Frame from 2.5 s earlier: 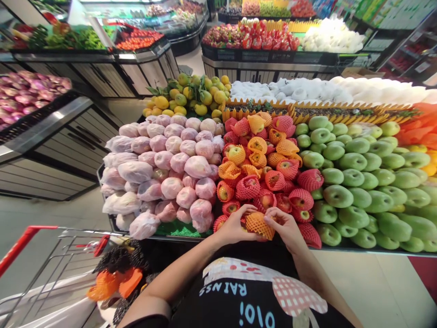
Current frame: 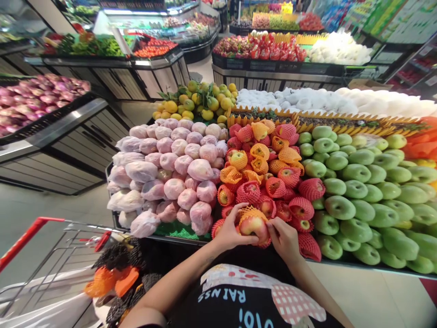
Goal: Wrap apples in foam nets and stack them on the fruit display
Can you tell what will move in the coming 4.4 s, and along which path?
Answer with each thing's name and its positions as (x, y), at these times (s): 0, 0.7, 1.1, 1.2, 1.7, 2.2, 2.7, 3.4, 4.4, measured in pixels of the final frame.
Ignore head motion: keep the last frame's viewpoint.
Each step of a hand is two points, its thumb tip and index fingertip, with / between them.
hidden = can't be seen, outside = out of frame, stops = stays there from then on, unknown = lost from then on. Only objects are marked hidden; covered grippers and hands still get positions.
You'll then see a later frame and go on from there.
red-yellow apple: (253, 227) (262, 225) (278, 144) (276, 138) stops
orange foam net: (253, 217) (257, 217) (277, 140) (275, 133) (275, 139) stops
yellow-orange apple: hidden hidden hidden hidden hidden hidden (266, 177) (274, 169) (232, 206)
orange foam net: (252, 177) (252, 177) (252, 177) (252, 177) (252, 177) (252, 176) (232, 175) (234, 191) (229, 224)
left hand: (259, 242)/(248, 206) (263, 237)/(254, 203) (245, 223)/(244, 203) (241, 222)/(240, 203) (241, 213)/(242, 203) (254, 184)/(255, 182) (233, 174)/(234, 168) (228, 186)/(227, 181) (224, 203)/(232, 203)
right hand: (267, 224)/(266, 231) (255, 238)/(258, 209) (271, 151)/(282, 135) (270, 145)/(279, 129) (271, 153)/(271, 149) (264, 182)/(267, 177) (264, 183)/(271, 174) (267, 178)/(282, 162) (276, 194)/(267, 174)

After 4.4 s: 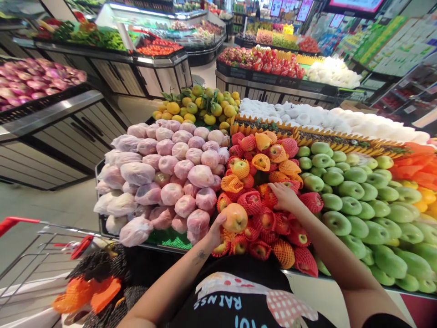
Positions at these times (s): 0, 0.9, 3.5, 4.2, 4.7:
yellow-orange apple: (234, 218) (230, 216) hidden (220, 222) hidden
orange foam net: (261, 162) (261, 162) (253, 210) (259, 217) (266, 176)
right hand: (276, 206)/(268, 186) (268, 174)/(271, 158) (273, 212)/(271, 212) (281, 204)/(272, 205) (262, 188)/(264, 170)

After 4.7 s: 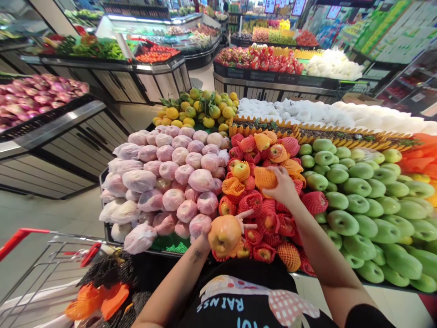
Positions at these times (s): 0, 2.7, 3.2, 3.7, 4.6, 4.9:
yellow-orange apple: hidden hidden hidden (308, 311) (299, 271) (295, 271)
orange foam net: hidden (281, 265) (276, 253) (287, 260) (295, 269) (294, 271)
orange foam net: (266, 178) (267, 167) stops

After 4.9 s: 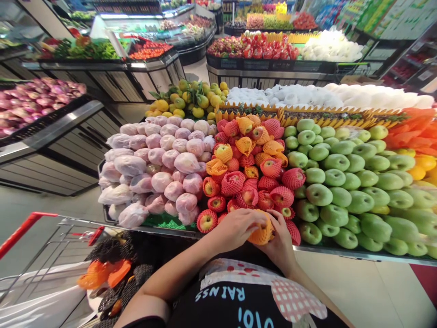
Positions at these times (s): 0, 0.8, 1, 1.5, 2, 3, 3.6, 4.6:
yellow-orange apple: (261, 230) (256, 224) (252, 216) (253, 212) (252, 219) stops
orange foam net: (260, 230) (258, 225) (256, 216) (257, 212) (255, 219) (257, 216) (254, 217) (253, 217)
left hand: (258, 225)/(267, 225) (252, 237)/(253, 212) (251, 227)/(248, 204) (252, 224)/(253, 203) (252, 229)/(252, 206) (249, 227)/(252, 228) (244, 214)/(247, 214) (241, 213)/(244, 212)
right hand: (252, 236)/(261, 214) (256, 235)/(262, 209) (262, 225)/(264, 209) (261, 214)/(267, 219) (262, 221)/(266, 222) (264, 207)/(266, 212) (264, 205)/(263, 205) (251, 227)/(254, 205)

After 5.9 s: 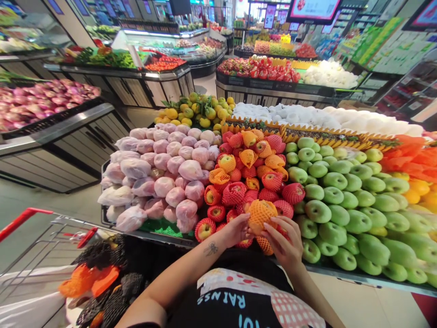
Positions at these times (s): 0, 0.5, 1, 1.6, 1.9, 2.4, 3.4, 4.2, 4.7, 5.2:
yellow-orange apple: (262, 217) (258, 209) (268, 226) (268, 232) (269, 223) (268, 224) (269, 212) (256, 172) stops
orange foam net: (262, 217) (258, 209) (265, 228) (267, 232) (270, 223) (265, 224) (268, 214) (256, 172) stops
red apple: (272, 179) (272, 179) (272, 179) (272, 179) (272, 179) (272, 179) (272, 179) (272, 179) (269, 179) (267, 191)
left hand: (252, 214)/(256, 219) (248, 206)/(256, 214) (255, 236)/(259, 212) (256, 228)/(259, 217) (265, 223)/(264, 217) (258, 207)/(251, 211) (265, 219)/(273, 204) (255, 181)/(247, 173) (222, 171)/(228, 170) (215, 187)/(220, 185)
right hand: (267, 231)/(265, 223) (265, 230)/(257, 227) (279, 219)/(269, 217) (280, 225)/(263, 213) (262, 236)/(270, 209) (267, 236)/(265, 212) (283, 206)/(267, 206) (272, 207)/(261, 205) (266, 186)/(270, 171) (264, 197)/(267, 186)

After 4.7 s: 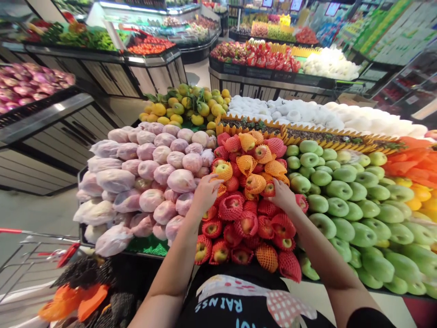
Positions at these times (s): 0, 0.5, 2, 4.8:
orange foam net: (218, 190) (217, 195) (263, 198) (285, 261)
red apple: (270, 189) (268, 205) (288, 191) hidden
left hand: (218, 184)/(225, 181) (210, 201)/(216, 198) (272, 213)/(263, 188) (285, 267)/(278, 259)
right hand: (267, 197)/(271, 180) (265, 212)/(268, 198) (279, 193)/(291, 187) unknown

